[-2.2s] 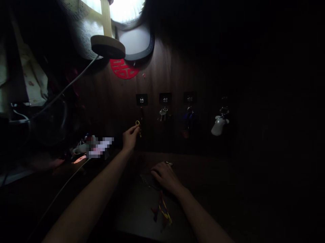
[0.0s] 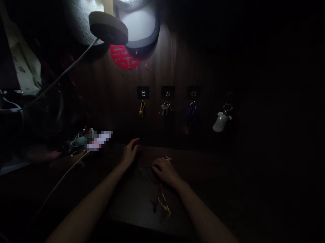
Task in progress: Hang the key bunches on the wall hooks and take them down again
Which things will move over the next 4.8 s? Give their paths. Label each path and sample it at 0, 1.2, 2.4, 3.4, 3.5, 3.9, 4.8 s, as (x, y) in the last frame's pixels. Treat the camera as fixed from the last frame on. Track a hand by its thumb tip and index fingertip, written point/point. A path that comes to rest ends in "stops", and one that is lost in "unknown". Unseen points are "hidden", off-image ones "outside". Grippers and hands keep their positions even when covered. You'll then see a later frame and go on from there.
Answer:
red cord key bunch: hidden hidden (142, 160) (140, 161) (140, 160) (142, 157) (139, 113)
beaded keychain with tassels: (161, 200) (166, 176) (174, 166) stops
left hand: (138, 145)/(140, 139) (142, 160)/(144, 156) (139, 149)/(139, 146) (136, 149)/(134, 145) (136, 148)/(133, 142) (138, 142)/(138, 139) (143, 103)/(142, 103)
right hand: (152, 167)/(151, 168) (170, 157)/(167, 158) (147, 167)/(146, 166) (144, 165)/(141, 160) (144, 165)/(141, 160) (147, 162)/(145, 157) (150, 162)/(147, 157)

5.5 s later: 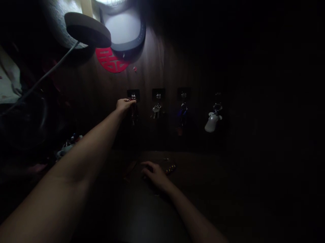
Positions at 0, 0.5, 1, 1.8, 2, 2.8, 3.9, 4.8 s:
beaded keychain with tassels: (170, 169) (170, 169) (170, 169) (170, 169) (170, 169) (158, 179) (151, 161) (151, 154)
brown strap keychain: (131, 169) (131, 169) (131, 169) (131, 169) (131, 169) hidden (136, 171) (134, 163)
left hand: (138, 102)/(133, 103) (133, 102)/(131, 108) (132, 107)/(132, 110) (131, 157)/(132, 158) (132, 162)/(132, 161) (138, 168)/(141, 164) (139, 162)/(142, 162) (136, 164)/(138, 154)
right hand: (143, 170)/(139, 165) (143, 171)/(139, 166) (147, 166)/(143, 162) (170, 152)/(169, 149) (176, 152)/(175, 148) (158, 172)/(154, 159) (155, 160)/(154, 154) (155, 156)/(155, 152)

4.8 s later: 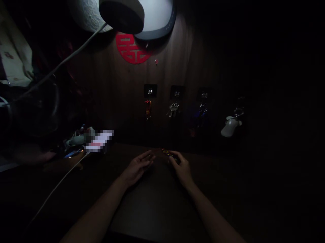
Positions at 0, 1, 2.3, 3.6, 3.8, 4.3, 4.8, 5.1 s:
beaded keychain with tassels: (167, 154) (145, 114) (151, 115) (152, 118) stops
brown strap keychain: (150, 161) hidden hidden (141, 167) (144, 166) (153, 164) (158, 162) (159, 161)
left hand: (150, 162)/(151, 152) (138, 149)/(138, 144) (137, 150)/(138, 146) (141, 161)/(139, 158) (143, 166)/(143, 164) (150, 166)/(153, 164) (149, 163)/(150, 158) (148, 167)/(152, 160)
right hand: (170, 156)/(168, 152) (147, 109)/(149, 109) (153, 123)/(151, 117) (162, 166)/(156, 165) (160, 167)/(156, 165) (157, 165)/(153, 162) (167, 154)/(165, 155) (166, 153)/(166, 156)

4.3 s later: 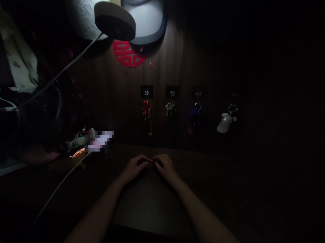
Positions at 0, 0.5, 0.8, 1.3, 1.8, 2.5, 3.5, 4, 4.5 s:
brown strap keychain: (151, 161) (156, 159) (156, 158) (152, 159) (153, 158) (147, 133) (147, 107) (146, 110) (145, 110)
left hand: (148, 163)/(151, 161) (147, 160)/(149, 156) (147, 164)/(150, 157) (151, 166)/(151, 158) (151, 160)/(152, 157) (147, 129)/(148, 130) (148, 99)/(146, 101) (144, 112)/(144, 114) unknown
right hand: (156, 162)/(152, 160) (164, 152)/(163, 153) (164, 151)/(164, 153) (157, 157)/(154, 157) (155, 159)/(153, 158) (164, 152)/(161, 149) (162, 155)/(158, 150) stops

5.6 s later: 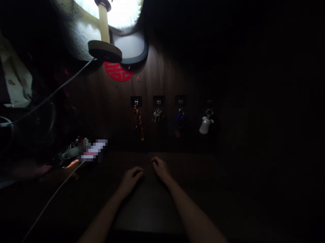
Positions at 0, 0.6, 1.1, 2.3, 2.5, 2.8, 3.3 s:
left hand: (143, 173)/(145, 173) (143, 173)/(144, 176) (142, 187)/(145, 186) (135, 168)/(138, 167) (141, 176)/(141, 180) (138, 159)/(139, 155) (144, 118)/(134, 115)
right hand: (154, 162)/(150, 162) (158, 181)/(154, 181) (168, 178)/(165, 175) (168, 166)/(168, 168) (160, 175)/(163, 179) (159, 177)/(160, 181) (159, 176)/(158, 180)

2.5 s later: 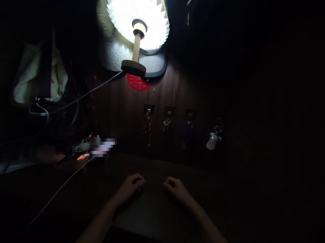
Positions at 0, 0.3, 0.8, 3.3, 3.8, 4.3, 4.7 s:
silver key bunch: (167, 124) (167, 124) (167, 124) (167, 122) (168, 120) (160, 144) hidden
left hand: (146, 179)/(145, 183) (144, 163)/(145, 159) (154, 125)/(145, 121) (174, 123)/(171, 125) (174, 124)/(172, 124) (163, 150)/(162, 150) (148, 167)/(148, 160)
right hand: (163, 182)/(166, 187) (162, 185)/(162, 188) (162, 183)/(160, 187) (178, 130)/(171, 126) (175, 122)/(171, 114) (181, 122)/(174, 114) (205, 130)/(200, 123)

